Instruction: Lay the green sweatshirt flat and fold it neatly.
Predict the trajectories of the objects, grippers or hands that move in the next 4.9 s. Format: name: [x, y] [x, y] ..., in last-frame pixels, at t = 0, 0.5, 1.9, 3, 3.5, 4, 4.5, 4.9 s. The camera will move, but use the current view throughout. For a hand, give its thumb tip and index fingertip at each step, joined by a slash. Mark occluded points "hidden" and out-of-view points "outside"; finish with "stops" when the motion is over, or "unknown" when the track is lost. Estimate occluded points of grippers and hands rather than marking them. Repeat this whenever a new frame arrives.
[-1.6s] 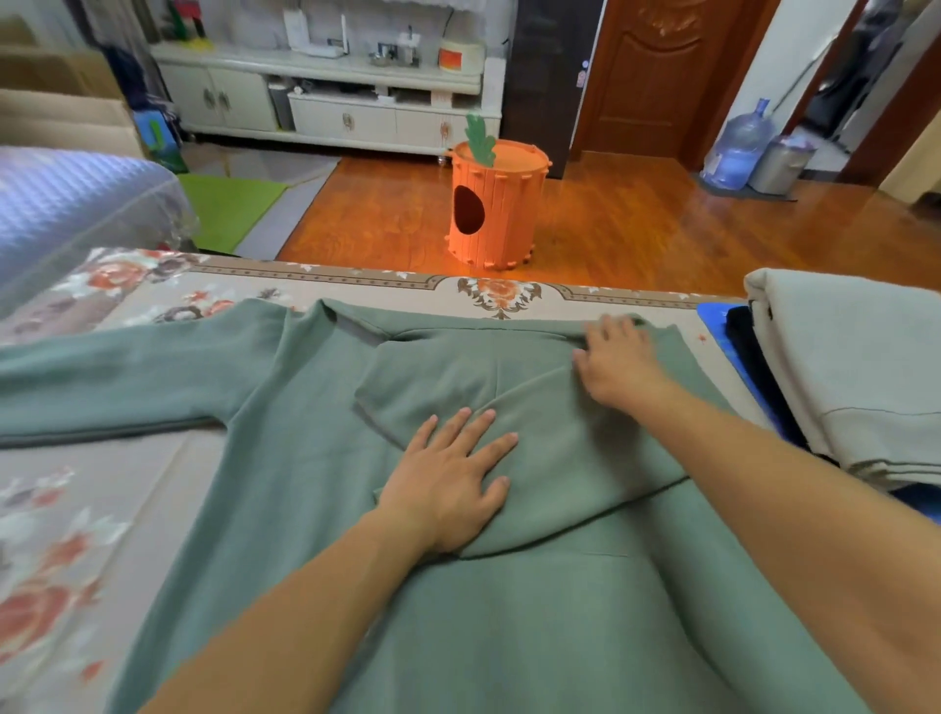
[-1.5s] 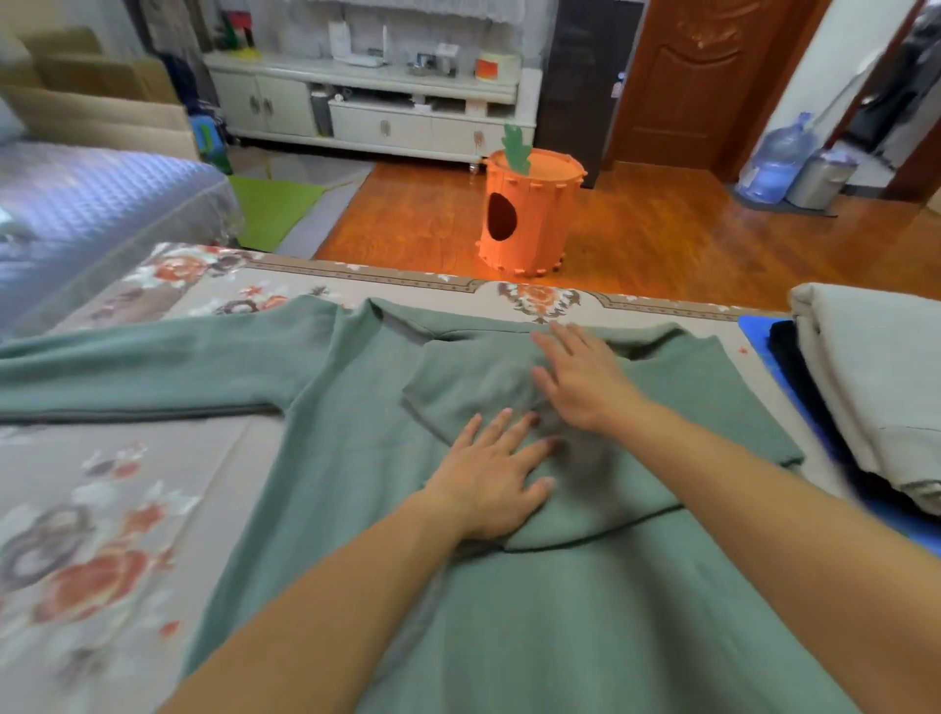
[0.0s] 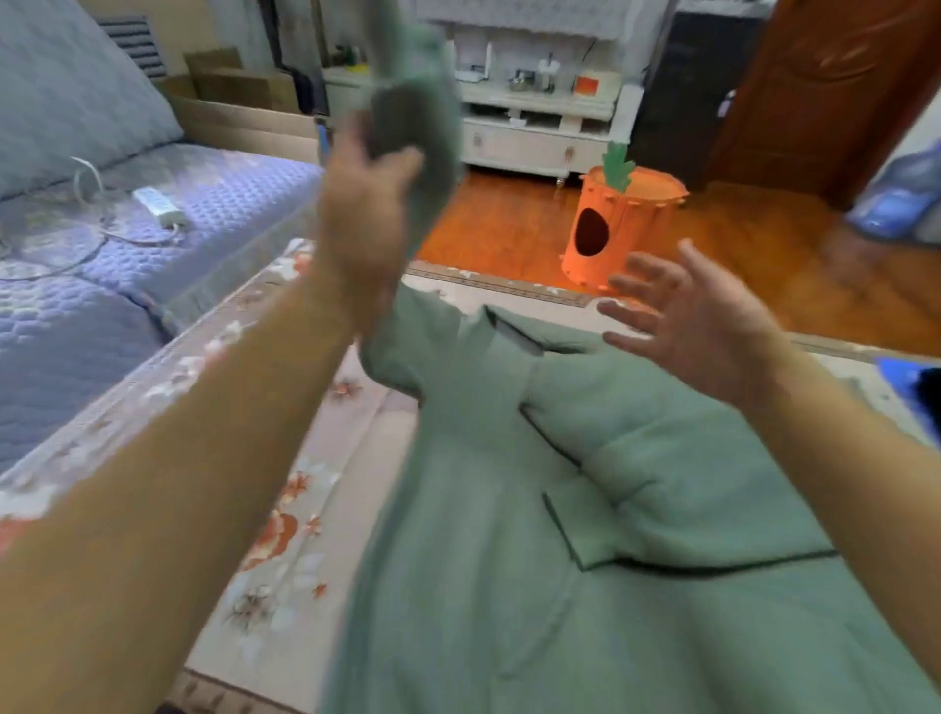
green sweatshirt: [573, 523] [639, 563] [637, 525] [659, 571] [645, 576] [562, 538] [639, 545] [659, 564]
left hand: [431, 164]/[430, 117] [452, 424]/[447, 370] [541, 352]/[528, 343] [467, 499]/[439, 448] [400, 543]/[361, 577] [321, 418]/[301, 416] [578, 466]/[570, 408] [592, 613]/[571, 516]
right hand: [669, 247]/[622, 266] [745, 515]/[747, 504] [645, 438]/[627, 415] [654, 499]/[645, 447] [592, 392]/[595, 367] [591, 345]/[616, 327] [744, 425]/[746, 386] [770, 558]/[755, 496]

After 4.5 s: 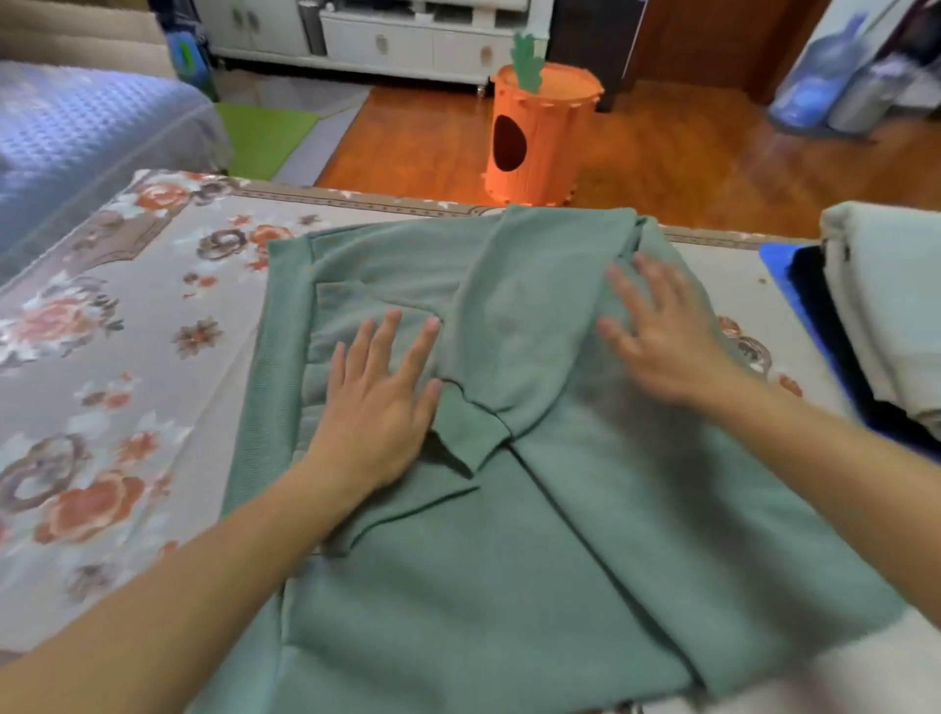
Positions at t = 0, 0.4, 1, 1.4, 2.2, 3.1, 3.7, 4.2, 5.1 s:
green sweatshirt: [507, 449] [519, 464] [541, 472] [543, 476] [559, 540] [540, 443] [545, 444] [554, 427] [544, 439]
left hand: [437, 381]/[429, 323] [447, 520]/[426, 432] [433, 612]/[411, 505] outside/[448, 619] outside/[393, 688] [628, 541]/[623, 473] [413, 476]/[392, 450] [357, 432]/[327, 434] [424, 527]/[400, 452]
right hand: [601, 317]/[613, 280] [623, 441]/[619, 386] [653, 508]/[633, 441] [753, 645]/[699, 564] [882, 672]/[804, 653] [786, 490]/[776, 463] [687, 500]/[685, 466] [705, 436]/[705, 436] [725, 488]/[725, 432]

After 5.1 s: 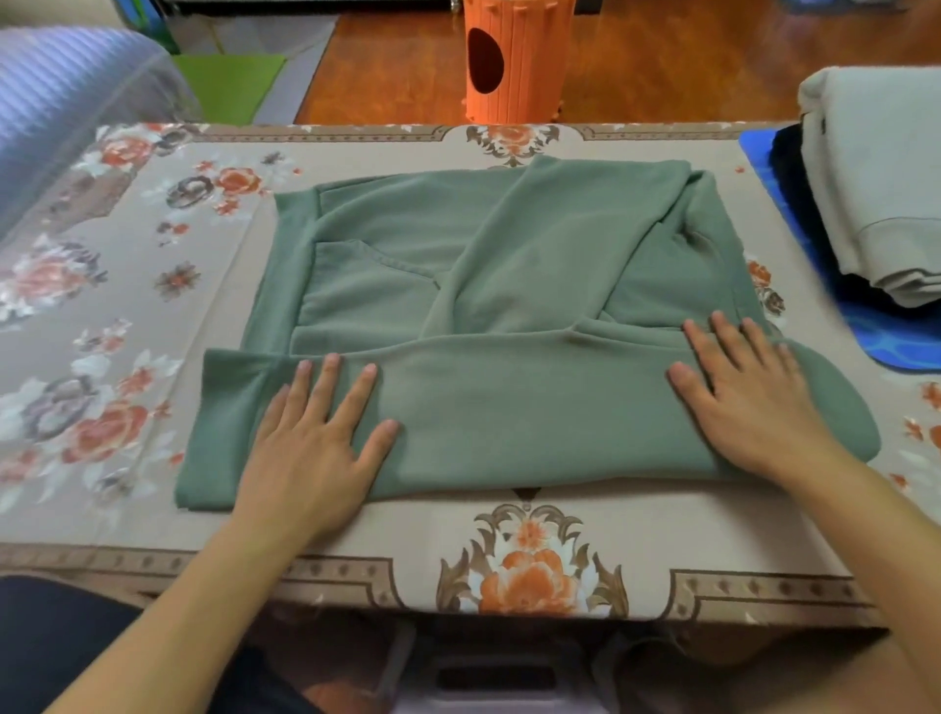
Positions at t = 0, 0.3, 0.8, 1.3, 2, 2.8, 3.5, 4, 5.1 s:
green sweatshirt: [507, 339] [506, 329] [506, 328] [507, 312] [514, 370] [502, 359] [484, 378] [529, 374] [539, 374]
left hand: [396, 421]/[374, 363] [398, 374]/[374, 354] [416, 171]/[406, 152] [405, 186]/[376, 183] [312, 342]/[335, 329] [574, 300]/[590, 286] [587, 378]/[578, 348] [418, 279]/[403, 243] [511, 295]/[517, 255]
right hand: [679, 367]/[690, 321] [665, 341]/[682, 306] [611, 162]/[604, 144] [579, 190]/[585, 173] [687, 313]/[660, 305] [720, 308]/[694, 289] [666, 252]/[683, 223] [589, 281]/[604, 241] [513, 279]/[524, 235]

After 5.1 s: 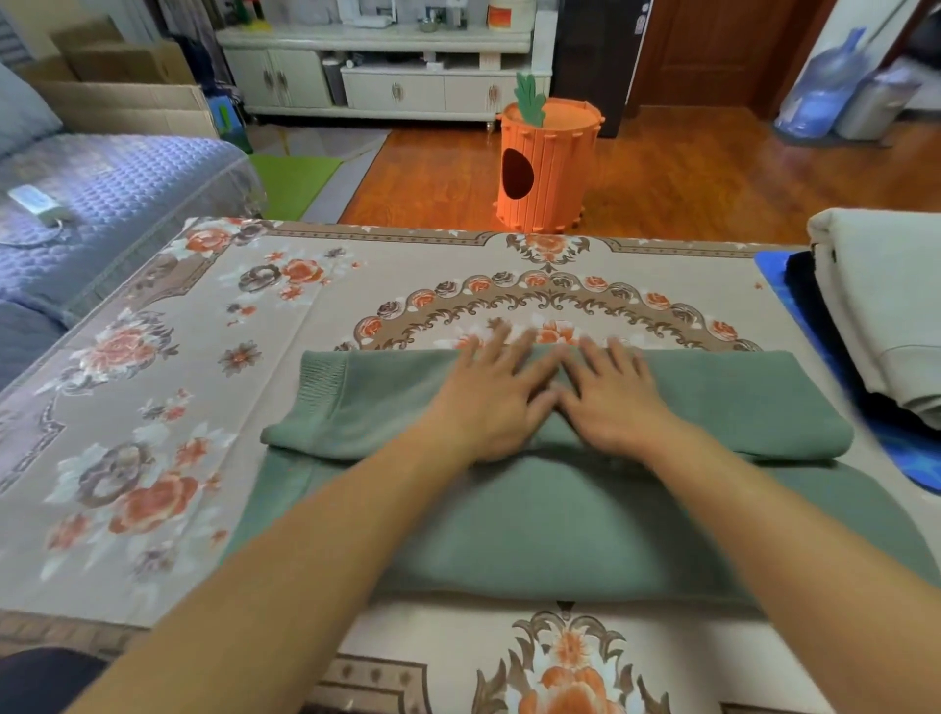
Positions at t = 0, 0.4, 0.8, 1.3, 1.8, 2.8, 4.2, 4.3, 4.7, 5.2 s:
green sweatshirt: [573, 471] [562, 467] [554, 473] [567, 470] [564, 471] [419, 452] [547, 471] [543, 466] [569, 466] [576, 464]
left hand: [550, 394]/[554, 356] [542, 404]/[537, 362] [307, 385]/[273, 415] [284, 429]/[278, 435] [325, 420]/[285, 447] [247, 313]/[249, 298] [423, 440]/[425, 399] [428, 463]/[413, 411] [473, 458]/[459, 388] [522, 445]/[505, 393]
right hand: [550, 378]/[559, 337] [661, 386]/[693, 357] [657, 382]/[690, 353] [646, 375]/[676, 341] [527, 432]/[537, 381] [448, 497]/[446, 425] [600, 421]/[621, 436] [598, 420]/[619, 432] [673, 404]/[679, 420] [710, 424]/[699, 449]

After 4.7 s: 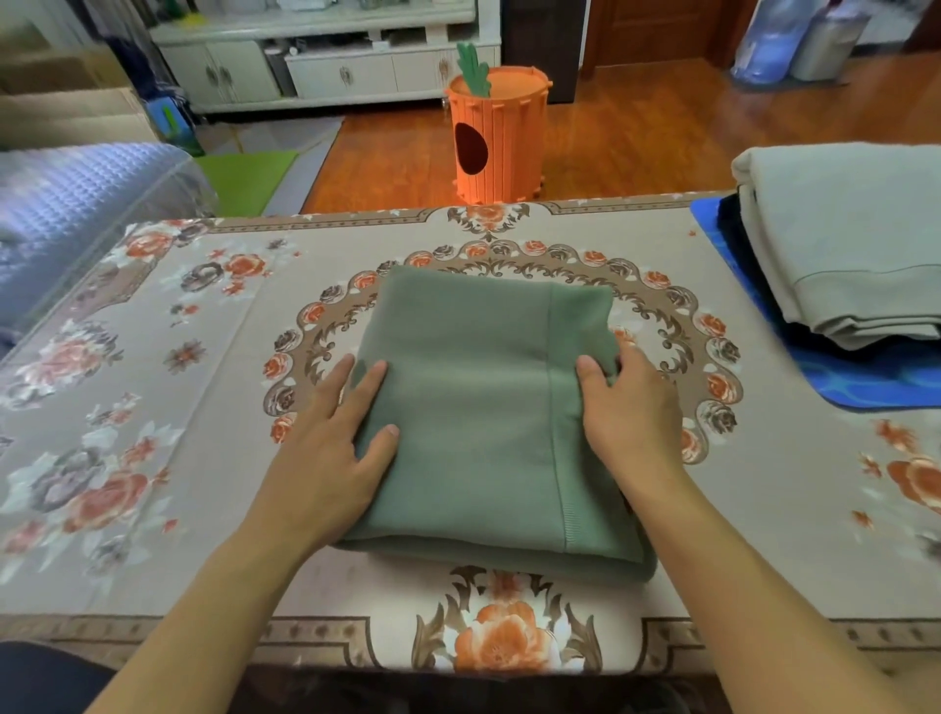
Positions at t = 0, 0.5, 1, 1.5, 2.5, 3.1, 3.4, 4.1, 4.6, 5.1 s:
green sweatshirt: [493, 420] [502, 418] [515, 433] [502, 444] [507, 443] [556, 391] [554, 393] [573, 395] [925, 100] [915, 221]
left hand: [393, 420]/[380, 357] [438, 403]/[430, 358] [491, 392]/[470, 334] [477, 331]/[470, 320] [494, 406]/[477, 364] [384, 446]/[449, 423] [560, 379]/[550, 334] [492, 364]/[492, 384] [776, 82]/[801, 88] [860, 194]/[803, 198]
right hand: [589, 351]/[600, 366] [628, 367]/[624, 392] [632, 379]/[650, 331] [492, 350]/[496, 304] [500, 345]/[512, 304] [646, 388]/[686, 353] [579, 343]/[602, 294] [663, 387]/[650, 391] outside outside

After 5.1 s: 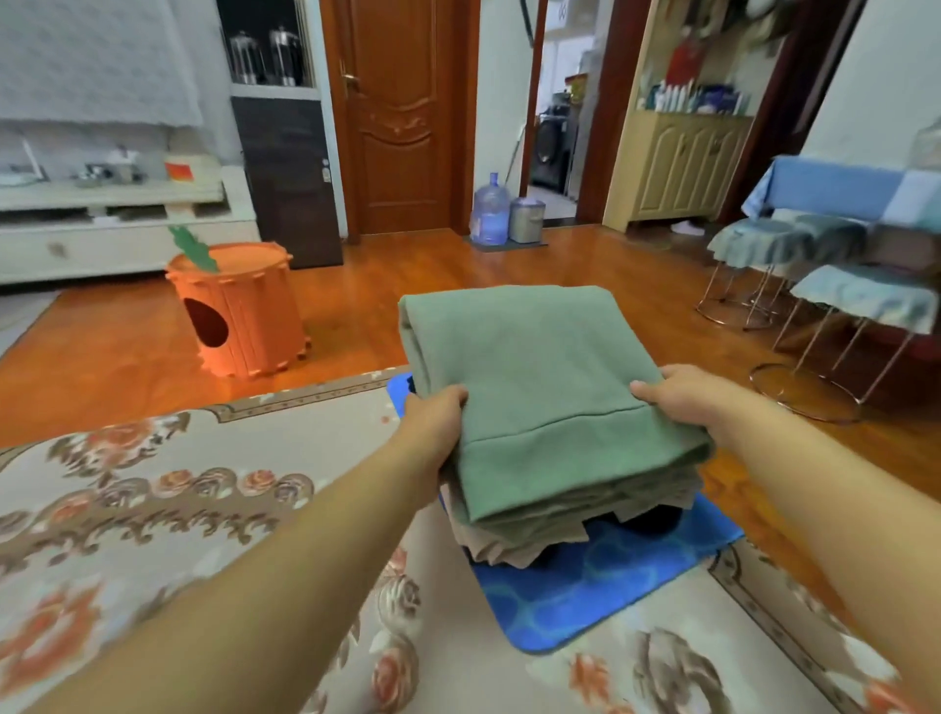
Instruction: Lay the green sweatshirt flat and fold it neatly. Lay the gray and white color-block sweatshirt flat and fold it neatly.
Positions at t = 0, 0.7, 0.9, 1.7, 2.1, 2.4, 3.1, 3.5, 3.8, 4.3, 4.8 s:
green sweatshirt: [544, 397] [520, 391] [499, 388] hidden hidden hidden hidden hidden hidden [318, 530] [318, 530]
gray and white color-block sweatshirt: hidden hidden hidden hidden hidden hidden hidden hidden hidden [139, 224] outside
left hand: [475, 390]/[449, 385] [481, 337]/[470, 309] [485, 350]/[461, 319] unknown
right hand: [626, 392]/[638, 398] [531, 311]/[548, 292] [534, 311]/[554, 290] unknown

